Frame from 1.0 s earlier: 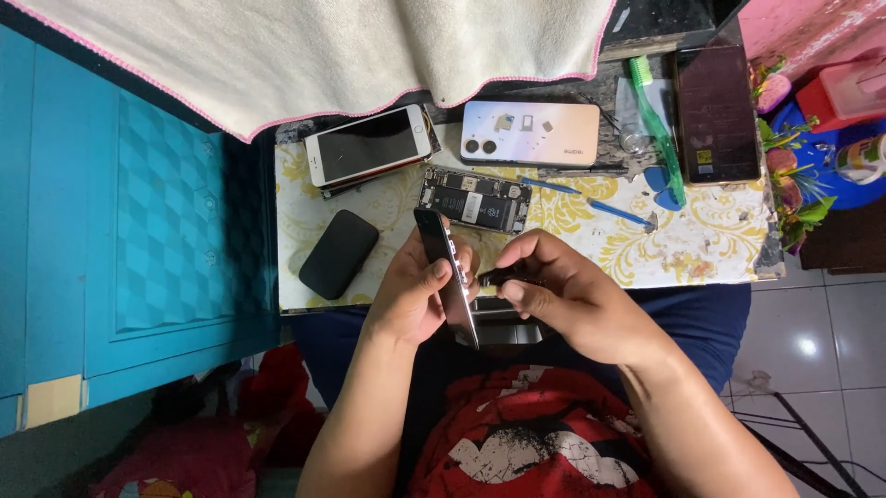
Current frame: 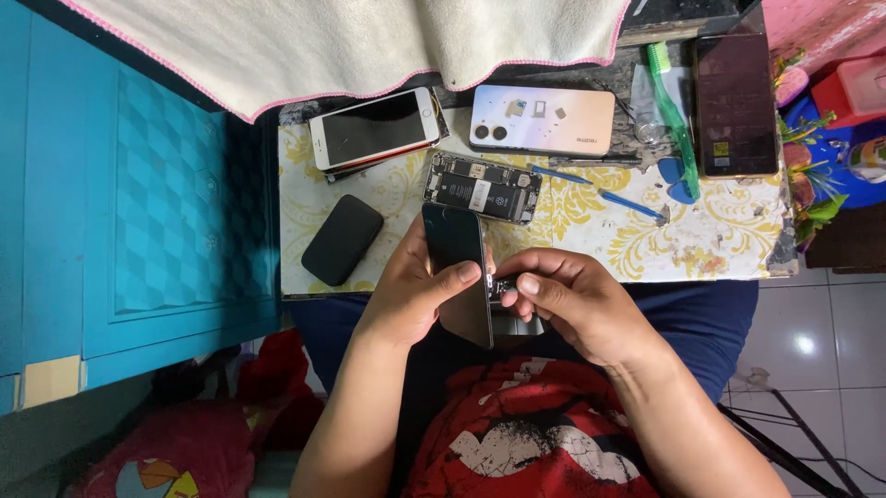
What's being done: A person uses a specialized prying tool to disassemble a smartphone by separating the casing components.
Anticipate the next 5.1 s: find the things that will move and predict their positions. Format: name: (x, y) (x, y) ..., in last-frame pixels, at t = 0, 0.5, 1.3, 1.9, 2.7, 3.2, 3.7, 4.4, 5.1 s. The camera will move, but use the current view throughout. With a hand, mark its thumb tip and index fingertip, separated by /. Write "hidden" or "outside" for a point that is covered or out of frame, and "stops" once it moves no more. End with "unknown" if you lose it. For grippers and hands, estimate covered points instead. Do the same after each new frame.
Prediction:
black phone screen assembly: (460, 274) (458, 276) (462, 293) (464, 306) (441, 291) (442, 302) (451, 294) (454, 292) (460, 262)
small black prying tool: (505, 288) (505, 290) (506, 311) (504, 333) (491, 328) (484, 333) (499, 319) (508, 313) (506, 267)
left hand: (481, 274)/(469, 229) (490, 280)/(473, 234) (486, 294)/(479, 245) (460, 308)/(474, 248) (452, 312)/(438, 262) (446, 315)/(439, 271) (461, 302)/(458, 250) (470, 298)/(469, 253) (480, 252)/(474, 213)
right hand: (523, 281)/(496, 272) (524, 289)/(492, 282) (522, 307)/(498, 304) (528, 345)/(495, 318) (511, 344)/(487, 321) (501, 348)/(490, 331) (514, 336)/(502, 320) (525, 328)/(505, 297) (525, 268)/(500, 260)

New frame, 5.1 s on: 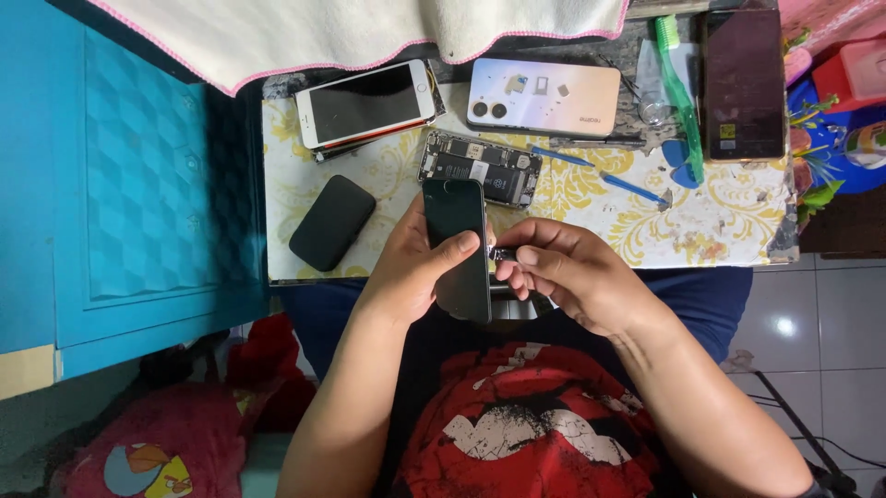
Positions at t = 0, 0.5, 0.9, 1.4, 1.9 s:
small black prying tool: (504, 255) (498, 251) (499, 270) (492, 283) (484, 276)
left hand: (478, 239)/(472, 198) (473, 235)/(468, 197) (476, 254)/(475, 218) (479, 261)/(485, 211) (469, 262)/(475, 202)
right hand: (525, 255)/(497, 247) (518, 254)/(496, 242) (504, 278)/(487, 280) (499, 293)/(497, 297) (497, 284)/(482, 287)

